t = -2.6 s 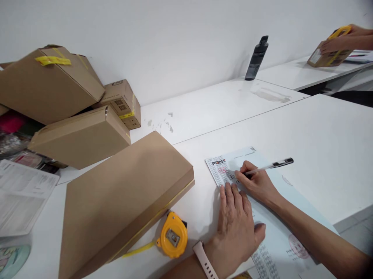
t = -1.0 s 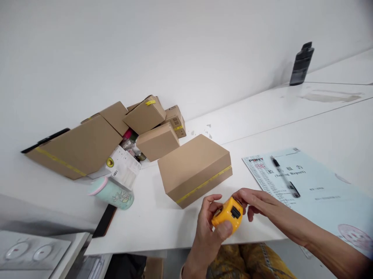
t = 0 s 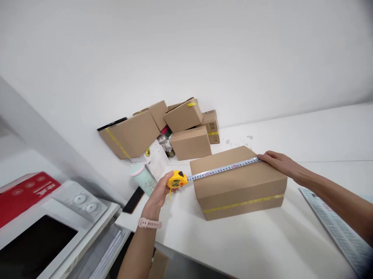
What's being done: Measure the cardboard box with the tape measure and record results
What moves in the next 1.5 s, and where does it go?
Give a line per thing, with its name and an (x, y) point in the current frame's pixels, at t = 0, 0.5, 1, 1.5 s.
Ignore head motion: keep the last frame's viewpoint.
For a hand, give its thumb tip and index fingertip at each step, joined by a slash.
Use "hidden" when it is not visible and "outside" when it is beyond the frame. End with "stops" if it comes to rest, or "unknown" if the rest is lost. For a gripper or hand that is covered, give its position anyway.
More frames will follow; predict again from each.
yellow tape measure: (177, 181) (179, 180) (180, 177) (264, 234)
left hand: (175, 169)/(180, 177) (176, 170)/(181, 175) (176, 172)/(185, 168) (267, 235)/(271, 221)
right hand: (256, 153)/(262, 164) (253, 156)/(255, 168) (269, 148)/(275, 161) (224, 148)/(237, 152)

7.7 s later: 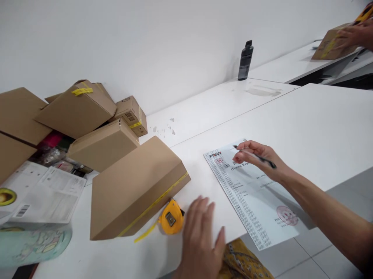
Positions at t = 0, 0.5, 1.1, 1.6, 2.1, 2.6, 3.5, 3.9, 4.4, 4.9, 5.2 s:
black and clear pen: (256, 157) (255, 156) (249, 150) stops
left hand: (212, 222)/(212, 202) (256, 201)/(238, 176) stops
right hand: (239, 151)/(238, 151) (228, 155)/(232, 163) (227, 158)/(233, 163) (228, 161)/(235, 166) (228, 162)/(235, 167) (228, 160)/(236, 166) (229, 161)/(237, 166) stops

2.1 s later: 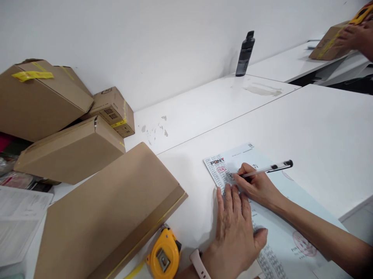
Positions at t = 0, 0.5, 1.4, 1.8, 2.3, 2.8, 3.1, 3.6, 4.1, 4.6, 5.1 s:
yellow tape measure: (164, 257) (164, 257) (164, 257) (164, 257) (164, 257) (164, 257) (164, 257) (164, 257) (164, 257) (164, 257) (170, 251)
black and clear pen: (262, 170) (263, 169) (262, 169) (263, 168) (263, 169) (264, 168) (263, 168) (263, 167) (264, 167) (272, 181) (227, 203)
left hand: (270, 228)/(245, 192) (269, 228)/(245, 192) (268, 227)/(244, 191) (269, 227)/(244, 191) (269, 228)/(244, 192) (270, 228)/(245, 194) (269, 228)/(244, 192) (270, 228)/(244, 193) (269, 227)/(244, 193) (271, 228)/(245, 193) (187, 268)/(178, 253)
right hand: (232, 175)/(240, 181) (232, 173)/(241, 180) (233, 174)/(242, 181) (235, 173)/(243, 180) (235, 174)/(243, 180) (236, 172)/(244, 179) (235, 173)/(244, 180) (236, 173)/(244, 180) (236, 173)/(245, 179) (239, 168)/(238, 170) (244, 168)/(234, 158)

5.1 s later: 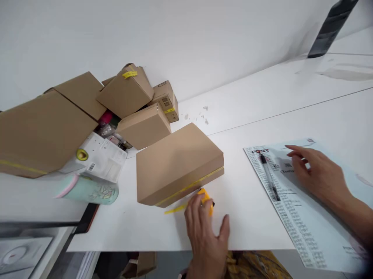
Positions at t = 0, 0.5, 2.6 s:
yellow tape measure: (206, 203) (216, 220) (212, 241)
left hand: (221, 212)/(215, 200) (216, 239)/(215, 210) outside/(213, 235)
right hand: (295, 158)/(284, 147) (243, 199)/(232, 209) (166, 130)/(179, 134)

